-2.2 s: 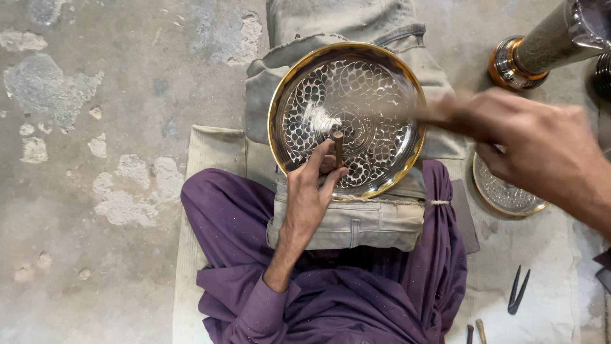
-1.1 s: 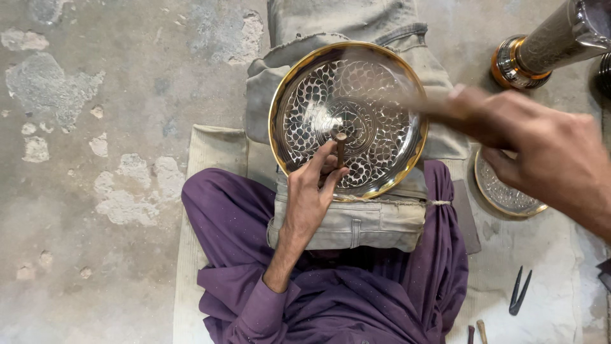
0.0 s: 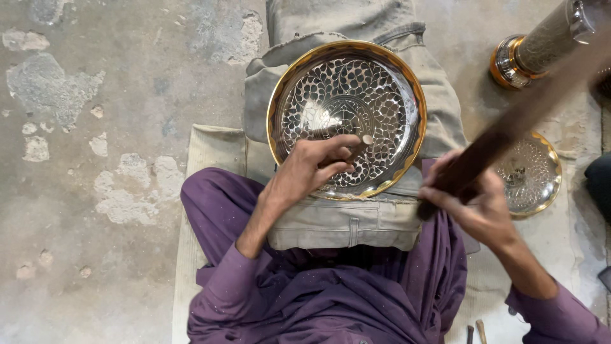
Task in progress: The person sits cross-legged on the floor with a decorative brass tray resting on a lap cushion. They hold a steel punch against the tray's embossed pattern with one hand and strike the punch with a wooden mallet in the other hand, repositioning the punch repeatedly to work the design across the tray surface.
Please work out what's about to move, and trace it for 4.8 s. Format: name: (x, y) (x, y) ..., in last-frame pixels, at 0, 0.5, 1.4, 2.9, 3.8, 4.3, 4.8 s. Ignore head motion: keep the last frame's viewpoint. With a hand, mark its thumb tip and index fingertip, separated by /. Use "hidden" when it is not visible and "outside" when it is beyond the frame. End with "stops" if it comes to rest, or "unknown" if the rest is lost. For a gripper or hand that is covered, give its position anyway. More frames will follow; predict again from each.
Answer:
steel punch: (357, 150) (367, 153) (370, 155) (365, 155) (372, 153) stops
wooden mallet stick: (511, 129) (450, 151) (490, 134) (457, 164) (494, 144) (494, 149) (455, 173)
left hand: (349, 166)/(359, 137) (352, 171)/(366, 139) (353, 171)/(369, 140) (351, 173)/(367, 142) (357, 171)/(373, 138) (358, 172)/(377, 141) (357, 170)/(377, 142)
right hand: (426, 196)/(433, 174) (460, 180)/(475, 139) (465, 169)/(491, 136) (475, 178)/(466, 145) (481, 178)/(509, 138) (478, 183)/(500, 143) (475, 196)/(468, 157)

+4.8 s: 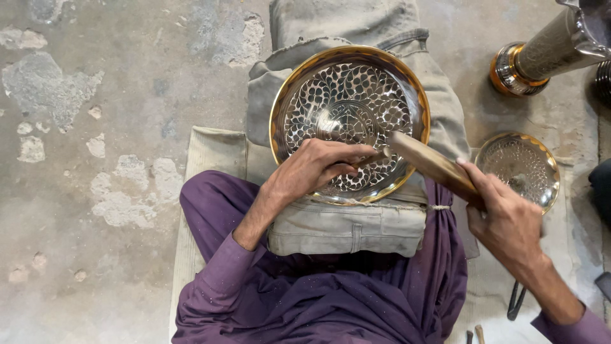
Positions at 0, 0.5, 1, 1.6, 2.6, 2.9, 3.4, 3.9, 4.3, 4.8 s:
steel punch: (373, 158) (359, 153) (352, 135) (368, 144) (369, 145) (370, 145) (371, 147) (374, 146) (370, 144) (371, 142)
wooden mallet stick: (453, 178) (454, 167) (518, 159) (478, 117) (444, 130) (454, 127) (457, 137) (456, 141) (447, 147) (460, 140)
left hand: (357, 174)/(377, 147) (348, 163)/(367, 142) (345, 152)/(352, 126) (355, 162)/(372, 130) (356, 162)/(371, 131) (355, 163)/(372, 132) (355, 162)/(373, 132) (355, 162)/(374, 135) (355, 158)/(372, 130) (356, 160)/(372, 127)
right hand: (474, 201)/(467, 162) (476, 182)/(464, 149) (422, 199)/(430, 186) (445, 183)/(466, 163) (458, 175)/(472, 152) (456, 175)/(474, 155) (454, 188)/(470, 166) (449, 191)/(466, 176) (452, 190)/(471, 165) (463, 177)/(477, 131)

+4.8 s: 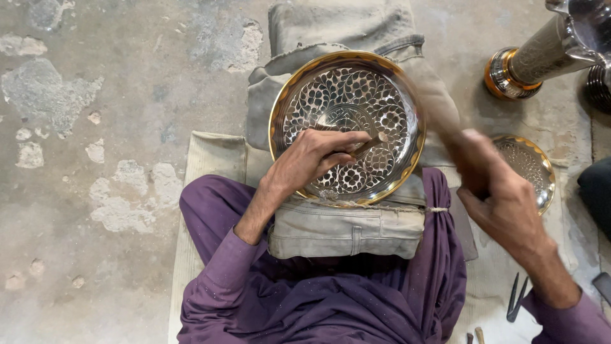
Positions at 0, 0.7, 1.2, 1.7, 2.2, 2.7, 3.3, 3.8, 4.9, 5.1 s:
steel punch: (368, 145) (368, 147) (367, 146) (366, 148) (311, 141) (172, 206) (214, 185) (329, 136) (357, 145) (359, 143)
wooden mallet stick: (456, 143) (454, 142) (443, 154) (442, 162) (459, 176) (498, 240) (493, 230) (483, 205) (430, 130) (430, 122)
left hand: (354, 163)/(370, 131) (353, 163)/(369, 133) (352, 163)/(368, 134) (350, 164)/(368, 135) (313, 151)/(316, 136) (180, 204)/(179, 199) (226, 170)/(222, 161) (334, 155)/(330, 121) (360, 161)/(355, 131) (361, 158)/(355, 130)
right hand: (460, 180)/(473, 134) (458, 177)/(477, 137) (467, 181)/(464, 137) (465, 191)/(463, 146) (466, 216)/(479, 177) (430, 237)/(447, 233) (419, 230)/(427, 224) (436, 230)/(446, 221) (474, 166)/(463, 118) (483, 151)/(475, 112)

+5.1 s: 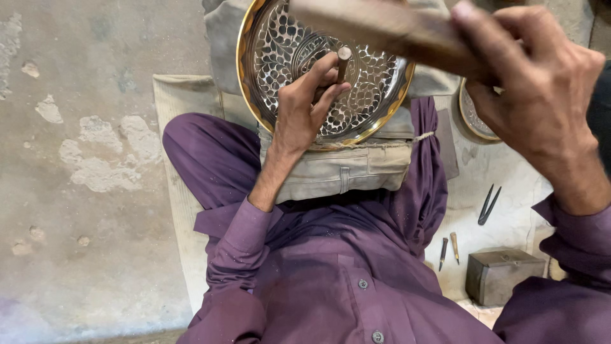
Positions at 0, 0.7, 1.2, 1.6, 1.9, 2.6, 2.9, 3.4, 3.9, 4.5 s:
steel punch: (342, 68) (347, 66) (348, 69) (352, 65) (351, 68) (357, 65) stops
wooden mallet stick: (420, 38) (449, 33) (429, 51) (480, 33) (438, 52) (506, 41) (499, 46) (539, 44) (485, 38) (477, 48)
left hand: (345, 85)/(337, 53) (348, 87)/(344, 53) (347, 84)/(346, 55) (349, 84)/(349, 52) (348, 86)/(350, 53) (350, 85)/(355, 51) stops
right hand: (474, 69)/(470, 24) (478, 65)/(472, 16) (480, 67)/(473, 19) (485, 65)/(481, 14) (494, 64)/(488, 22) (495, 73)/(500, 29) (502, 80)/(509, 39) (514, 66)/(523, 17) (523, 77)/(526, 24) (544, 85)/(527, 31)

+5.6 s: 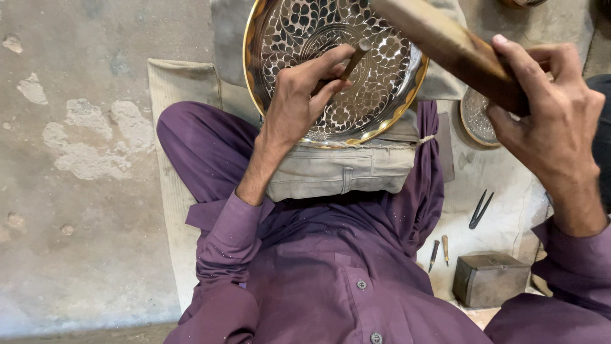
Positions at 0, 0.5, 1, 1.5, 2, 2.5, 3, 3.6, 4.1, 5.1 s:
wooden mallet stick: (463, 54) (479, 44) (450, 63) (448, 58) (455, 58) (496, 45) (496, 48) (497, 42) (478, 63) (521, 47)
right hand: (492, 99)/(504, 45) (511, 88)/(508, 28) (499, 93)/(498, 38) (516, 90)/(506, 37) (517, 86)/(500, 36) (521, 84)/(525, 33) (513, 84)/(522, 29) (524, 84)/(525, 34) (515, 82)/(509, 39) (508, 82)/(527, 37)

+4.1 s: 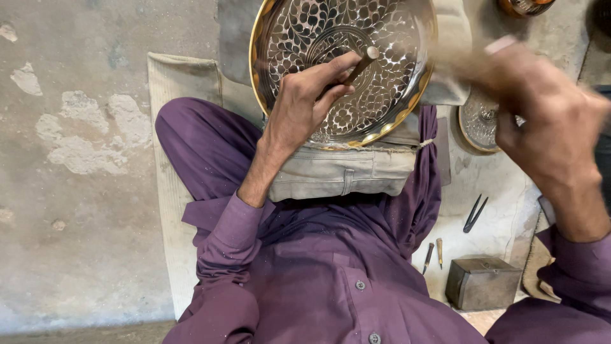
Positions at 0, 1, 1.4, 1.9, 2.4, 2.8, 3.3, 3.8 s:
wooden mallet stick: (477, 69) (520, 55) (470, 60) (471, 65) (466, 68) (464, 79) (473, 93) (464, 74)
left hand: (348, 88)/(357, 54) (348, 89)/(358, 56) (349, 88)/(360, 55) (350, 89)/(361, 55) (348, 92)/(363, 59) (348, 92)/(364, 60) (347, 93)/(366, 64) (344, 86)/(357, 53)
right hand: (513, 89)/(509, 47) (506, 88)/(527, 45) (521, 90)/(518, 49) (515, 90)/(514, 50) (513, 99)/(509, 58) (504, 102)/(499, 63) (491, 106)/(493, 74) (508, 110)/(509, 65)

